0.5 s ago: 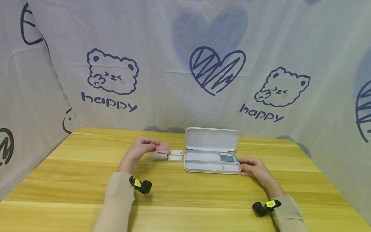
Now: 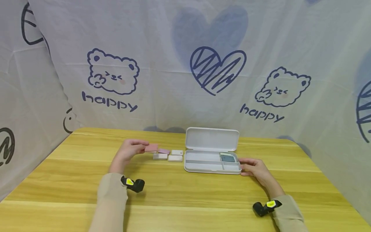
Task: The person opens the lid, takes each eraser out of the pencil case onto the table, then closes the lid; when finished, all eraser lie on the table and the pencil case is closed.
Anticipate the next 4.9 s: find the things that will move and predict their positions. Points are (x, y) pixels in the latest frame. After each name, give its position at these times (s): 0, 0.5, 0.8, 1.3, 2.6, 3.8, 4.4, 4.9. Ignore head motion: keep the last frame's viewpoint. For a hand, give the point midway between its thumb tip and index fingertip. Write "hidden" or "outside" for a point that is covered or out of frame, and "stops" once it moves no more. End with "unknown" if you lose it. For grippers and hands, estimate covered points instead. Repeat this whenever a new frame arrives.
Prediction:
pink eraser: (151, 148) (147, 154) (146, 155) (146, 155) hidden (145, 155) stops
left hand: (147, 144) (144, 149) (144, 150) (142, 150) (155, 139) (193, 142) (211, 147) (217, 153)

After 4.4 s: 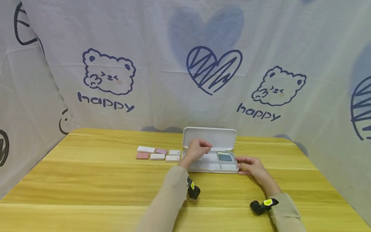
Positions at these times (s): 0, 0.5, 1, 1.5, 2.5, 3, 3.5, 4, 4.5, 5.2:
blue eraser: (225, 158) (225, 158) (225, 158) (225, 158) (227, 157) (227, 157) (226, 157) (223, 156) (217, 153) (202, 150)
left hand: (208, 146) (214, 152) (217, 155) (217, 155) (220, 154) (221, 155) (220, 155) (218, 151) (211, 149) (197, 146)

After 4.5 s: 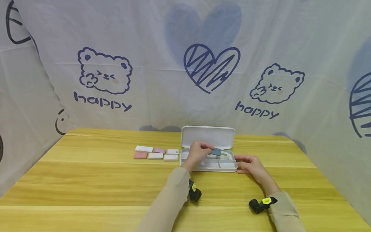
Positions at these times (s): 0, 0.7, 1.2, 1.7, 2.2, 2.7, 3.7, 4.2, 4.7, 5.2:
blue eraser: (215, 151) (200, 149) (189, 150) (179, 150) (172, 152) (172, 160) (171, 164) stops
left hand: (210, 148) (195, 145) (184, 146) (175, 146) (169, 148) (168, 155) (165, 160) (167, 151) (181, 149) (196, 148)

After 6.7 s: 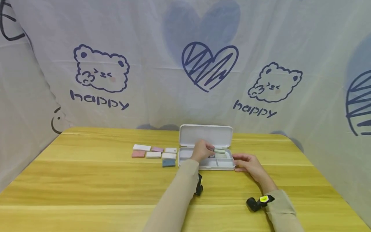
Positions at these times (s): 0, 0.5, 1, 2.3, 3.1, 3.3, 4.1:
light green eraser: (220, 151) (220, 151) (220, 152) (221, 153) (218, 152) (216, 148) (196, 144)
left hand: (213, 149) (212, 150) (213, 152) (215, 150) (212, 148) (209, 146) (189, 142)

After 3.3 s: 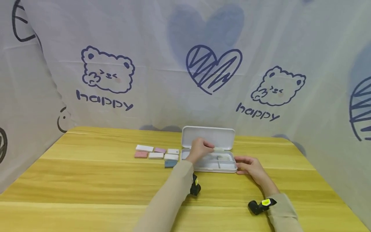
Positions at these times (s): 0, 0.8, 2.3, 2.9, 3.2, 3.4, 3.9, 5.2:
light green eraser: (219, 150) (198, 145) (159, 155) (157, 163) stops
left hand: (211, 147) (192, 143) (155, 152) (153, 158) (154, 159) (153, 159) (154, 158) (183, 149)

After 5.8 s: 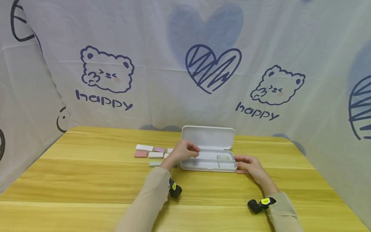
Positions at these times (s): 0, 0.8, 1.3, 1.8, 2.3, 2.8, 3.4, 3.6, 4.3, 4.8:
off-white eraser: (223, 157) (223, 157) (223, 157) (223, 157) (223, 157) (226, 157) (227, 156) (226, 156) (222, 154) (217, 151)
left hand: (197, 151) (213, 152) (216, 156) (218, 157) (218, 156) (219, 156) (221, 157) (220, 156) (218, 153) (212, 150)

